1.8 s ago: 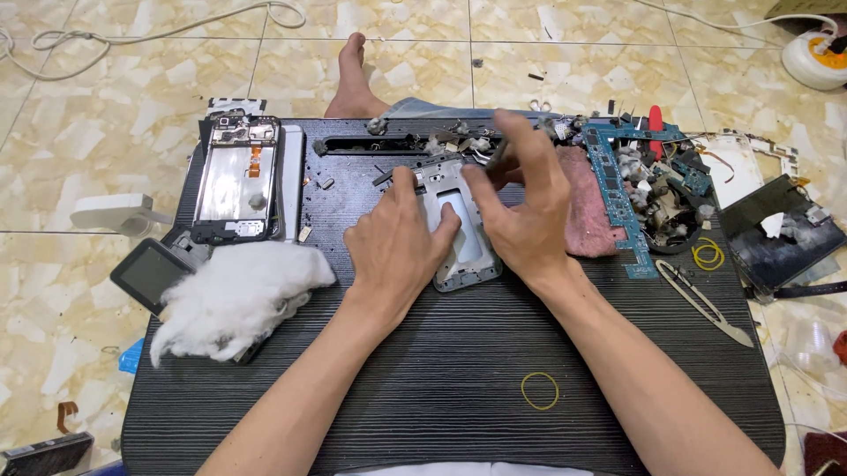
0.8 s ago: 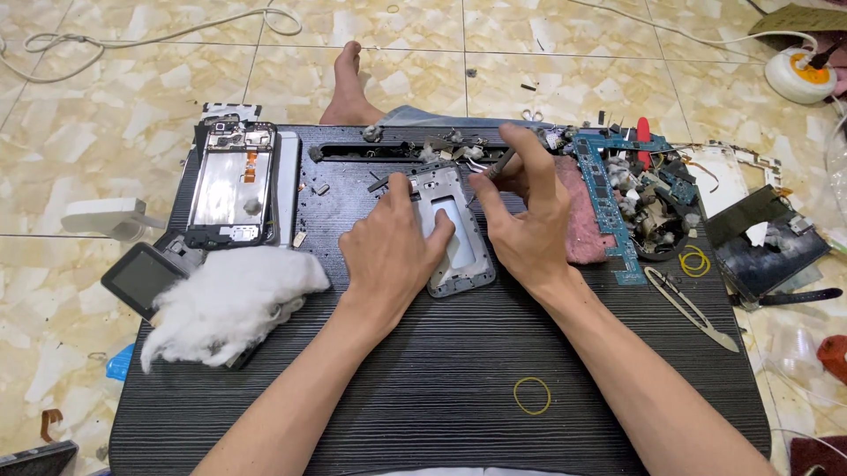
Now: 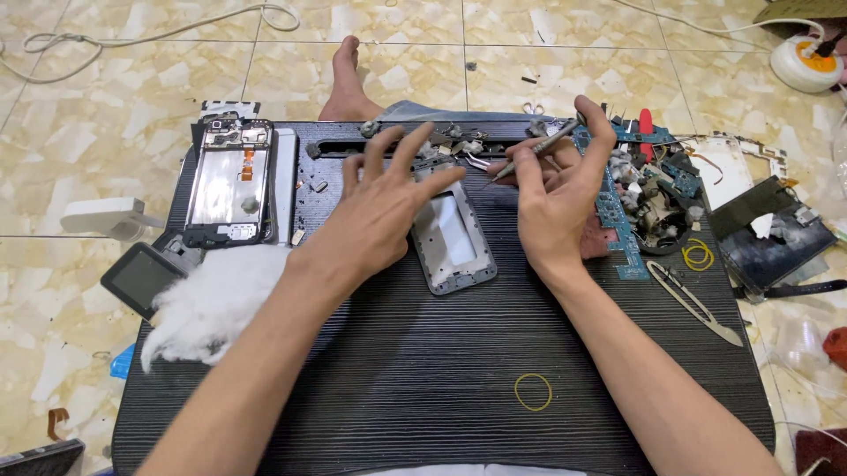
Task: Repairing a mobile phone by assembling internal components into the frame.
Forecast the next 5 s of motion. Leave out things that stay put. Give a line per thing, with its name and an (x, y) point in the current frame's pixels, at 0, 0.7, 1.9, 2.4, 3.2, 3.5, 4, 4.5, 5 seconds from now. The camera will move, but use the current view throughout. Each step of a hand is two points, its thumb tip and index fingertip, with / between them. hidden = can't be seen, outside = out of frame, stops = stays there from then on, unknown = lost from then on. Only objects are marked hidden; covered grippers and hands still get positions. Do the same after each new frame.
silver precision screwdriver: (529, 155) (537, 153) (483, 166) (477, 168) (465, 171) (460, 176) stops
left hand: (373, 217)/(461, 178) (404, 210)/(475, 177) (449, 287)/(424, 217) (471, 280)/(434, 208) stops
right hand: (523, 151)/(581, 100) (532, 149)/(592, 105) (465, 170)/(506, 114) (463, 173)/(495, 121) (459, 175)/(477, 114) (450, 180)/(468, 116) (443, 182)/(457, 126) (458, 182)/(467, 127) (453, 187)/(461, 130)

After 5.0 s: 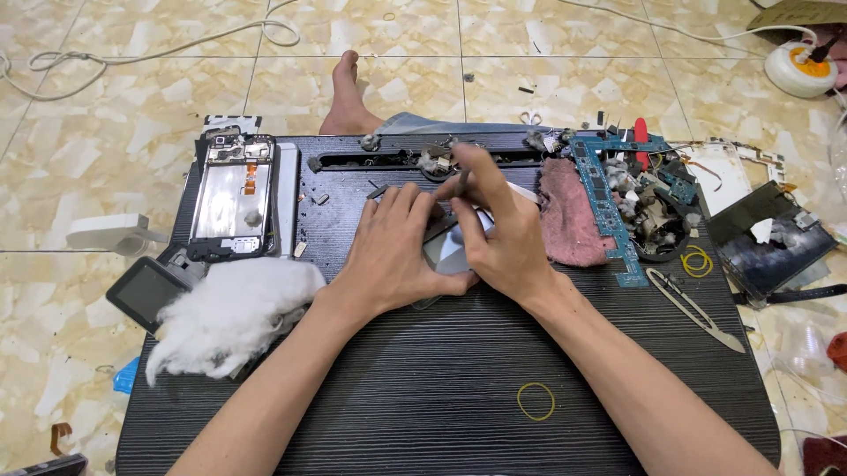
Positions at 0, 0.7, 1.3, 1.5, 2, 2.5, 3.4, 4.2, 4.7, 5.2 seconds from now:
gray metal phone frame with rectangular cutout: (459, 243) (458, 250) (459, 251) (459, 250) (457, 248) (459, 248) (451, 246) (453, 241) (429, 236) (425, 239)
silver precision screwdriver: (458, 189) (463, 185) (467, 178) (467, 180) (465, 178) (472, 179) (524, 155) (527, 159) (522, 162) (490, 171)
left hand: (473, 282)/(435, 216) (450, 227)/(445, 215) (450, 210)/(445, 202) (445, 208)/(443, 199) (450, 211)/(442, 202) (439, 204)/(439, 199) (390, 200)/(387, 198) (477, 275)/(427, 192) (455, 252)/(402, 212) (459, 242)/(396, 215)
right hand: (453, 197)/(460, 142) (457, 195)/(465, 139) (464, 184)/(485, 128) (461, 187)/(479, 130) (462, 187)/(475, 133) (468, 186)/(487, 127) (516, 156)/(582, 110) (523, 156)/(580, 119) (517, 158)/(570, 115) (476, 175)/(510, 123)

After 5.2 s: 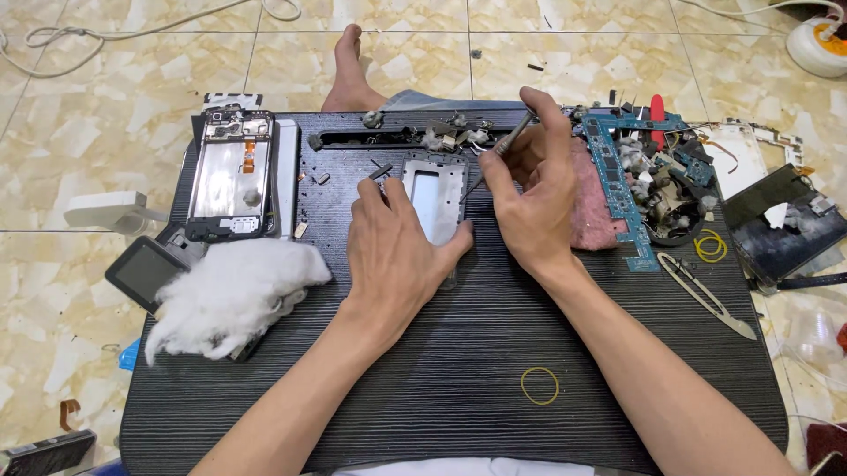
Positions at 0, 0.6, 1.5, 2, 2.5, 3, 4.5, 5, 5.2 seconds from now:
silver precision screwdriver: (500, 149) (488, 154) (486, 158) (485, 160) (486, 161) (492, 158) (511, 154) (522, 152) (522, 153)
left hand: (466, 224)/(400, 196) (470, 225)/(401, 198) (469, 224)/(401, 197) (469, 225)/(400, 197) (473, 221)/(400, 198) (468, 210)/(447, 181) (448, 202)/(454, 184) (383, 185)/(379, 185) (377, 176)/(373, 176)
right hand: (485, 153)/(523, 97) (468, 164)/(502, 100) (469, 168)/(501, 102) (473, 168)/(503, 106) (475, 172)/(501, 109) (482, 166)/(520, 100) (497, 161)/(551, 98) (518, 152)/(569, 99) (520, 152)/(570, 99)

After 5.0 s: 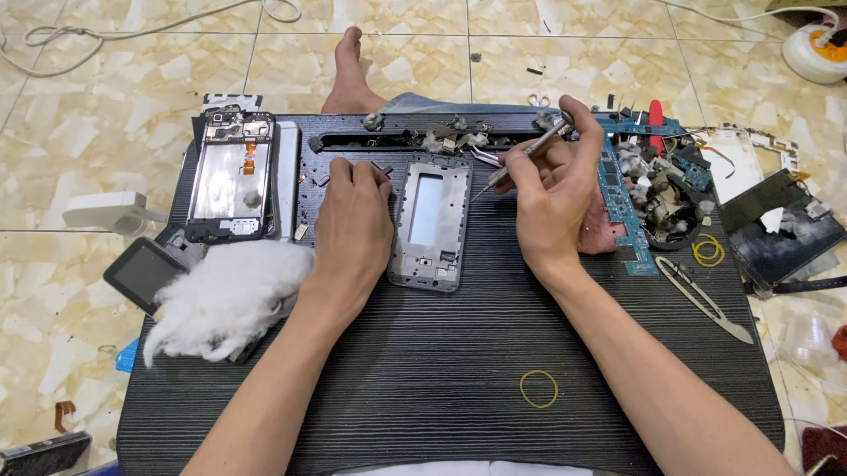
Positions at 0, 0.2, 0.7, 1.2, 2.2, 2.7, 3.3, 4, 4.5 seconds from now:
gray metal phone frame with rectangular cutout: (431, 223) (431, 223) (428, 199) (405, 168) (409, 158) (411, 155) (446, 181) (463, 204) (461, 221)
silver precision screwdriver: (521, 155) (522, 156) (526, 171) (492, 182) (505, 151) (518, 181) (513, 150) (538, 144) (502, 153)
left hand: (383, 186)/(379, 186) (377, 177)/(374, 178) (460, 225)/(396, 184) (420, 145)/(393, 149) (360, 140)/(423, 129) (361, 133)/(427, 124) (421, 143)/(473, 149) (459, 226)/(464, 185) (460, 207)/(449, 182)
right hand: (518, 155)/(568, 103) (520, 155)/(569, 103) (522, 161)/(554, 101) (470, 182)/(453, 159) (493, 158)/(509, 135) (542, 117)/(506, 149) (511, 135)/(514, 141) (530, 131)/(559, 103) (478, 155)/(558, 95)

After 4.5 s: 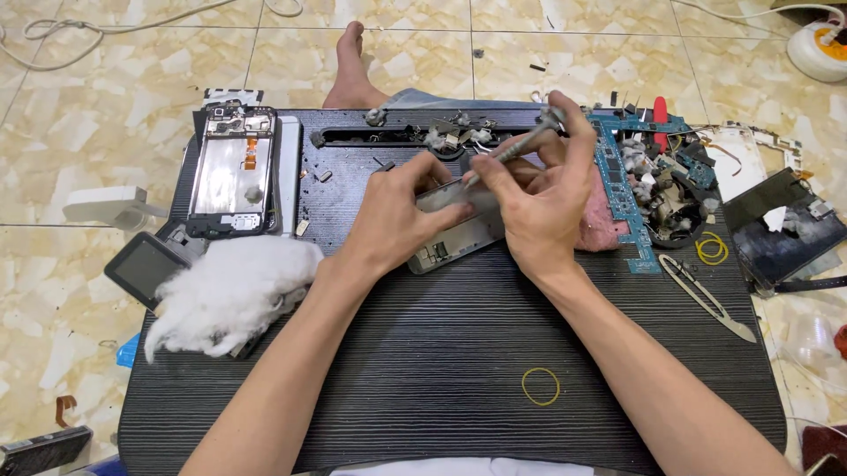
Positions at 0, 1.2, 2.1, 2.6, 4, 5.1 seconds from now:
silver precision screwdriver: (506, 153) (465, 164) (460, 164) (461, 162) (459, 162) (473, 163)
left hand: (463, 207)/(451, 182) (460, 198)/(445, 190) (454, 195)/(445, 186) (449, 194)/(445, 190) (445, 196)/(443, 193) (455, 198)/(448, 190)
right hand: (481, 155)/(563, 95) (449, 170)/(491, 117) (451, 171)/(484, 114) (455, 173)/(479, 113) (438, 174)/(467, 116) (465, 181)/(503, 110)

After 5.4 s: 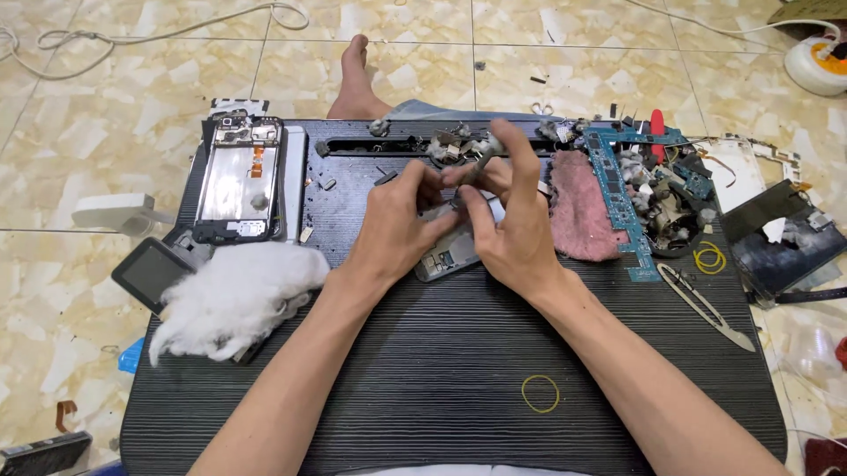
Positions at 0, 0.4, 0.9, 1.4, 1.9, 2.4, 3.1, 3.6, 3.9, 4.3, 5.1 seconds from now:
silver precision screwdriver: (472, 172) (478, 168) (474, 168) (472, 168) (484, 167) (471, 168) (475, 167) (488, 168) (485, 169) (481, 170) (566, 144)
left hand: (458, 212)/(441, 184) (460, 213)/(439, 186) (461, 212)/(440, 188) (461, 211)/(440, 187) (460, 210)/(439, 185) (458, 207)/(438, 182) (458, 210)/(437, 179) (459, 212)/(430, 172) (460, 210)/(433, 175) (457, 211)/(433, 179) (460, 201)/(459, 188)
right hand: (462, 189)/(503, 118) (468, 183)/(514, 113) (458, 177)/(509, 116) (464, 176)/(505, 116) (468, 172)/(523, 118) (451, 181)/(504, 119) (463, 179)/(510, 111) (482, 173)/(533, 117) (474, 172)/(526, 120) (463, 177)/(516, 123) (551, 149)/(623, 85)

